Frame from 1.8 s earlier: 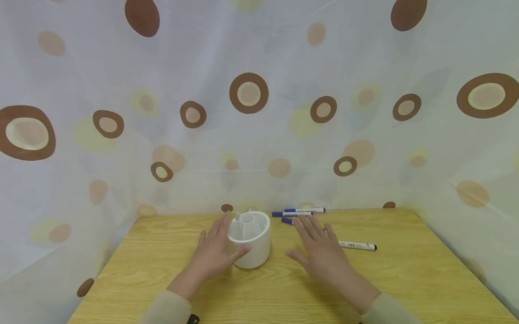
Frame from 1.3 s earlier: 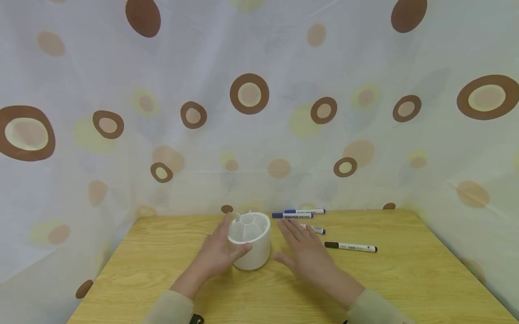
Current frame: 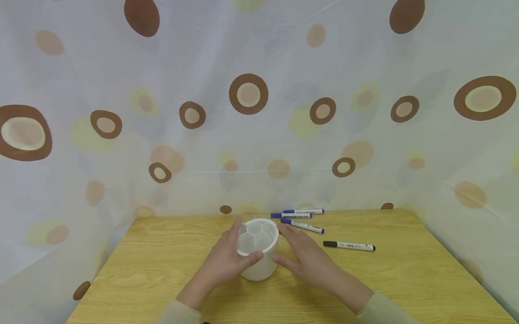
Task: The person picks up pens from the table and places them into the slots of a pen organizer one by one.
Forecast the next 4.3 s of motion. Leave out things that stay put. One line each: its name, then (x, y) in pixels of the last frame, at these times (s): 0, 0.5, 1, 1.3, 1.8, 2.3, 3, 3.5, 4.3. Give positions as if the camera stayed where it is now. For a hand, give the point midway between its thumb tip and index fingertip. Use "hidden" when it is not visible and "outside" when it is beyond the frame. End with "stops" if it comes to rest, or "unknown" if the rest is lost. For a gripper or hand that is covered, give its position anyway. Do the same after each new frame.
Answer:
right hand: (280, 236) (281, 237) (291, 231) (304, 225) (317, 218) (324, 219) (326, 223) (325, 229) (323, 223)

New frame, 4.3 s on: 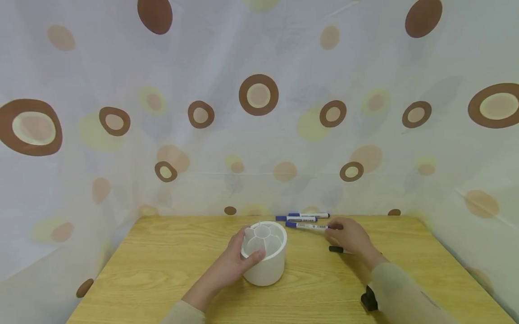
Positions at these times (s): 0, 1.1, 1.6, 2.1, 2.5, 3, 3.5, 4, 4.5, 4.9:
blue-capped white marker: (308, 227) (307, 211) (296, 202) (286, 203) (281, 208) (277, 212) (275, 215) (273, 221) stops
right hand: (329, 227) (324, 202) (317, 192) (308, 190) (300, 195) (291, 199) (286, 202) (292, 199) (309, 204) (316, 212)

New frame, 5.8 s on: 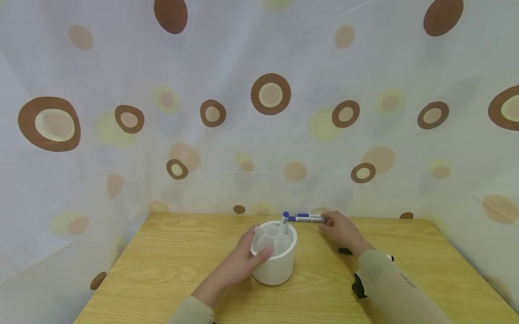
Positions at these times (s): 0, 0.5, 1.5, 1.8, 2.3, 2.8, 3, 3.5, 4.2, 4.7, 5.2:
blue-capped white marker: (307, 220) (308, 221) (312, 220) (313, 220) (318, 218) (329, 209) (330, 208) (331, 217) (317, 228) (311, 231) (293, 235)
right hand: (324, 218) (323, 222) (326, 221) (328, 218) (330, 213) (338, 204) (340, 201) (336, 203) (318, 211) (312, 210) (306, 212)

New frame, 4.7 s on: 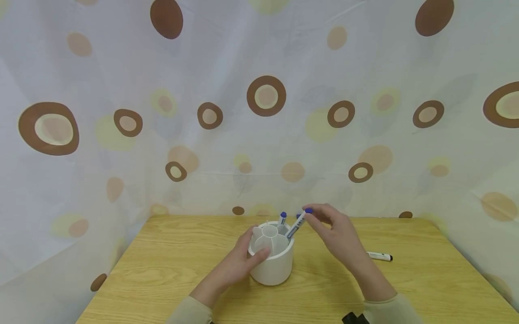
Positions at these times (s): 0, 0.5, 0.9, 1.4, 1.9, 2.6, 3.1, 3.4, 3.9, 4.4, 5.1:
blue-capped white marker: (298, 225) (266, 218) stops
blue-capped white marker: (298, 216) (298, 216) (298, 216) (298, 216) (298, 216) (298, 216) (309, 216) (311, 219) (312, 223) (316, 216) (317, 211)
right hand: (308, 210) (303, 212) (312, 209) (321, 206) (326, 207) (333, 212) (332, 215) (335, 223) (338, 227) (339, 213) (337, 205)

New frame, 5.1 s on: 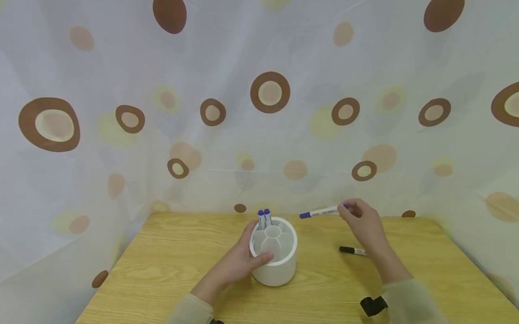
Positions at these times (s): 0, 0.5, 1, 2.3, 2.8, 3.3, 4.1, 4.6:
blue-capped white marker: (324, 212) (322, 209) (317, 207) (306, 221) (277, 219) stops
right hand: (341, 204) (338, 204) (334, 203) (313, 212) (311, 211) (328, 216) (368, 235) (385, 243)

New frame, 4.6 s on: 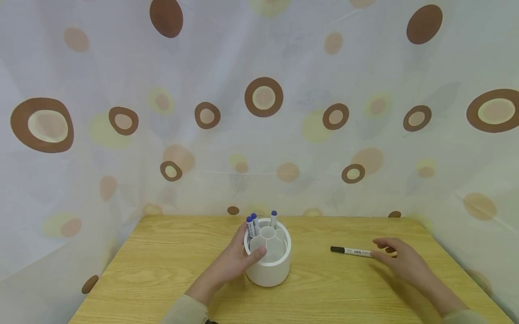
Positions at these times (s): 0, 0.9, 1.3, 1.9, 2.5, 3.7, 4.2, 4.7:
black-capped white marker: (357, 252) (358, 254) (357, 254) (355, 243) (351, 232) (307, 212) (296, 215) (290, 219)
right hand: (373, 243) (375, 252) (376, 254) (375, 239) (369, 217) (328, 195) (314, 198) (305, 202)

